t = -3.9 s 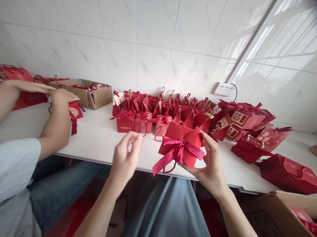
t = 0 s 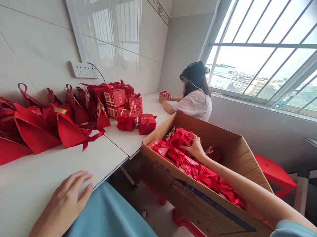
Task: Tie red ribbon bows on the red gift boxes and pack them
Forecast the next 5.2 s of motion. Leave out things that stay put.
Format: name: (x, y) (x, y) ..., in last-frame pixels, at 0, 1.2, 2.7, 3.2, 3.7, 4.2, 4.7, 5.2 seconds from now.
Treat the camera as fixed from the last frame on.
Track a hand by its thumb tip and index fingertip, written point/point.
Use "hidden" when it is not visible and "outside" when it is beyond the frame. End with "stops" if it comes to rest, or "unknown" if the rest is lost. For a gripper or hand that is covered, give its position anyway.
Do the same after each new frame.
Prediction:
red gift box with ribbon and gold emblem: outside outside outside (19, 210) (20, 212) (19, 217) outside outside
left hand: (90, 184)/(90, 177) outside outside outside outside outside/(5, 175) outside outside
right hand: (180, 146)/(189, 133) (80, 188)/(98, 183) outside (0, 158)/(16, 176) outside/(14, 178) (23, 191)/(3, 184) (28, 187)/(71, 182) (12, 202)/(59, 195)

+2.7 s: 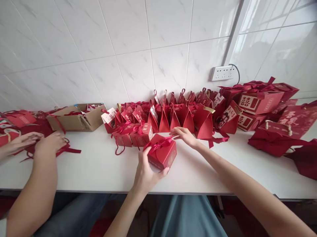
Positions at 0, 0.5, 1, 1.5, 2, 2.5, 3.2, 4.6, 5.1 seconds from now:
red gift box with ribbon and gold emblem: (162, 152) (189, 161) (190, 163) (188, 164) (184, 157) (182, 156) (175, 153) (172, 149) (168, 148)
left hand: (166, 166)/(151, 147) (162, 129)/(161, 135) (174, 138)/(177, 147) (179, 152)/(184, 137) (171, 140)/(166, 153) (172, 141)/(169, 151) (162, 136)/(160, 146) (155, 133)/(154, 143) (139, 128)/(141, 138)
right hand: (172, 128)/(170, 134) (189, 128)/(185, 139) (182, 138)/(187, 141) (200, 155)/(182, 141) (207, 156)/(219, 168) (202, 160)/(213, 172) (189, 158)/(192, 165) (197, 133)/(206, 137) (207, 126)/(215, 130)

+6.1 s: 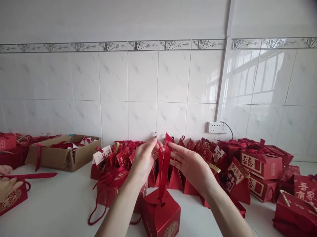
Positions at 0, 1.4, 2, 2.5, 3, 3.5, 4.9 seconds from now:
red gift box with ribbon and gold emblem: (161, 215) (175, 221) (176, 214) (185, 226) outside outside outside
left hand: (158, 140)/(159, 149) (174, 202)/(163, 191) outside outside outside outside outside
right hand: (182, 149)/(168, 144) (178, 189)/(178, 193) (183, 192)/(180, 193) (190, 205)/(215, 213) outside outside outside

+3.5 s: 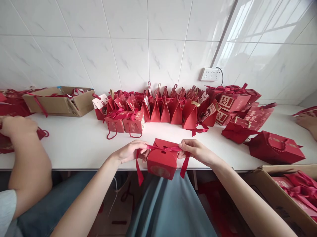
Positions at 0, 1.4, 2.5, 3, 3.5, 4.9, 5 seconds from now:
left hand: (149, 147)/(140, 153) (152, 148)/(144, 153) (153, 147)/(154, 149) (164, 138)/(167, 139) (165, 135)/(162, 136) (163, 143)/(166, 151) (162, 142)/(164, 151)
right hand: (178, 144)/(182, 151) (180, 150)/(185, 158) (166, 142)/(161, 143) (165, 143)/(162, 143) (164, 143)/(162, 147) (168, 142)/(169, 145) (169, 142)/(169, 144)

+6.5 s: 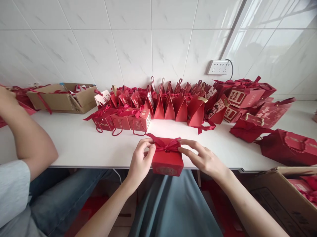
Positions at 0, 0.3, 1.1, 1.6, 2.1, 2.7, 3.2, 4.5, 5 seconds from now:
left hand: (154, 145)/(154, 152) (156, 146)/(154, 155) (156, 145)/(150, 153) (155, 145)/(149, 154) (155, 146)/(152, 157) (156, 154)/(157, 148) (157, 155)/(172, 149) stops
right hand: (191, 150)/(179, 149) (192, 145)/(191, 153) (177, 144)/(182, 154) (180, 146)/(189, 155) (195, 135)/(195, 146) (158, 138)/(161, 141) (158, 135)/(169, 137) (165, 137)/(169, 143) (177, 134)/(168, 132)

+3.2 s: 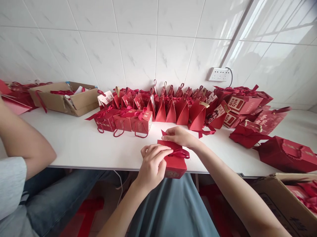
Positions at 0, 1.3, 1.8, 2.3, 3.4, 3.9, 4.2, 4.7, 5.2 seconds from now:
red gift box with ribbon and gold emblem: (172, 160) (172, 159) (173, 159) (173, 151) (170, 155) (169, 154) (166, 157) stops
left hand: (160, 157)/(174, 152) (160, 155)/(174, 150) (161, 155)/(174, 151) (164, 149)/(176, 144) (162, 154)/(171, 151) (158, 156)/(168, 151) (155, 154)/(167, 149) stops
right hand: (160, 137)/(172, 140) (168, 139)/(171, 145) (184, 136)/(174, 135) unknown

